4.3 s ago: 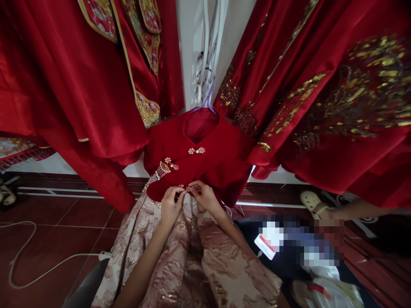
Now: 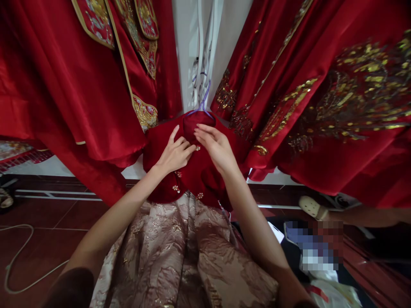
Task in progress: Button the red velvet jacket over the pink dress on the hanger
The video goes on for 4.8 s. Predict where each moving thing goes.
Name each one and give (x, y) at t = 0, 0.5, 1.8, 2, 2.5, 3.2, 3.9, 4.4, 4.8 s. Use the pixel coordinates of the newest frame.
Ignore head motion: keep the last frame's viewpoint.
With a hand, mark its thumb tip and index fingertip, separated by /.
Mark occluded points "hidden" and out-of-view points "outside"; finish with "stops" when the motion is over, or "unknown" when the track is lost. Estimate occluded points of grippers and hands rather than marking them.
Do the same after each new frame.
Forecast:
red velvet jacket: (198, 161) (196, 143) (145, 181) stops
pink brocade dress: (189, 250) (189, 250) (186, 235) (188, 232) (188, 229) (189, 236) (187, 236) (191, 236) (189, 234)
left hand: (191, 151)/(194, 150) (164, 143)/(160, 125) (155, 138)/(156, 131) (162, 133)/(165, 127) (152, 130)/(154, 135) (196, 156)/(196, 160) (183, 163)/(182, 167) (212, 164)/(210, 169) (155, 147)/(156, 149)
right hand: (199, 130)/(198, 126) (205, 145)/(224, 139) (243, 142)/(240, 141) (243, 141)/(239, 140) (251, 141)/(249, 140) (235, 172)/(233, 171) (265, 159)/(262, 160) (242, 125)/(241, 126) (238, 125)/(239, 129)

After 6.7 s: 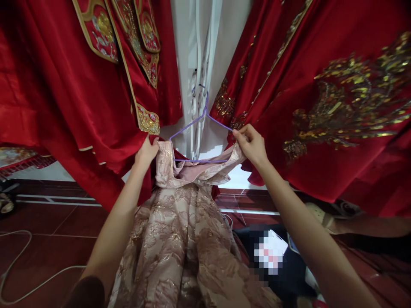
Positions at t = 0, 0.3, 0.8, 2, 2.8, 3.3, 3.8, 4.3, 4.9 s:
red velvet jacket: (148, 181) (153, 175) (166, 144) (180, 151) (195, 154) (189, 158) stops
pink brocade dress: (189, 238) (190, 238) (188, 237) (188, 256) stops
left hand: (158, 139)/(153, 137) (167, 149)/(165, 142) (159, 121)/(157, 118) unknown
right hand: (236, 132)/(239, 137) (237, 131)/(240, 137) (235, 132)/(238, 137) (202, 155)/(206, 148) (232, 152)/(237, 150) (190, 159)/(196, 159) (198, 170)/(201, 166) (194, 168)/(197, 164) (195, 166)/(195, 161)

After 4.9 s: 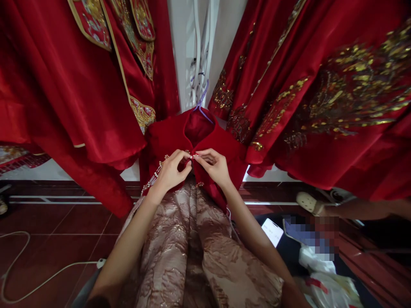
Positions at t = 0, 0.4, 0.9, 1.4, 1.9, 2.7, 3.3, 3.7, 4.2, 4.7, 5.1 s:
left hand: (190, 163)/(192, 160) (193, 162)/(194, 162) (196, 161)/(198, 160) (198, 170)/(201, 157) (195, 172)/(198, 163) (169, 166)/(168, 161) (170, 165)/(171, 163) (169, 179)/(170, 173) (168, 190)/(165, 174) (162, 192)/(169, 179) (165, 190)/(167, 185)
right hand: (196, 159)/(196, 155) (199, 160)/(198, 153) (199, 160)/(198, 148) (211, 179)/(209, 167) (207, 195)/(204, 184) (174, 164)/(174, 159) (176, 163)/(173, 159) (182, 188)/(179, 177) (189, 190)/(190, 182) (189, 195)/(186, 188) (189, 193)/(190, 189)

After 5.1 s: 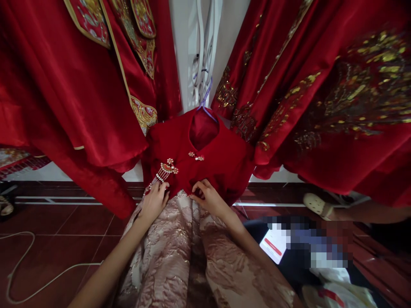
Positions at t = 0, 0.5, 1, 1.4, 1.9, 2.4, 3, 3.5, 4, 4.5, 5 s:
left hand: (168, 193)/(169, 187) (164, 188)/(164, 186) (160, 189)/(160, 190) (196, 183)/(194, 182) (189, 184)/(191, 180) (193, 192)/(193, 186) (192, 192)/(189, 185) (194, 190)/(192, 185) (190, 186)/(189, 184) (187, 190)/(188, 188) (193, 193)/(195, 187)
right hand: (193, 196)/(194, 192) (198, 194)/(200, 191) (213, 175)/(215, 173) (226, 150)/(231, 150) (218, 179)/(216, 173) (202, 187)/(200, 182) (198, 185)/(195, 181) (199, 183)/(195, 180) (200, 186)/(198, 178) (213, 178)/(213, 173) (200, 190)/(197, 187)

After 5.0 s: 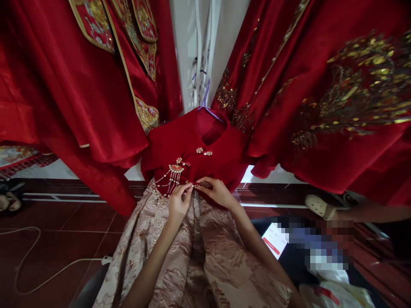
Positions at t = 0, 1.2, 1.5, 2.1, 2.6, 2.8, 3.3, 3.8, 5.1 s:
red velvet jacket: (195, 157) (195, 158) (195, 158) (195, 158) (195, 158) (196, 158) (196, 158) (200, 160) (201, 142)
left hand: (192, 191)/(193, 185) (192, 191)/(191, 188) (191, 190)/(190, 186) (192, 190)/(188, 190) (181, 169)/(182, 170) (185, 167)/(186, 166) (186, 165)/(184, 166) (208, 157)/(208, 153) (161, 140)/(168, 121)
right hand: (198, 188)/(195, 185) (198, 188)/(194, 184) (198, 188)/(194, 184) (195, 188)/(193, 184) (213, 185)/(212, 186) (213, 186)/(214, 188) (213, 186)/(213, 187) (225, 191)/(228, 195) (218, 143)/(232, 131)

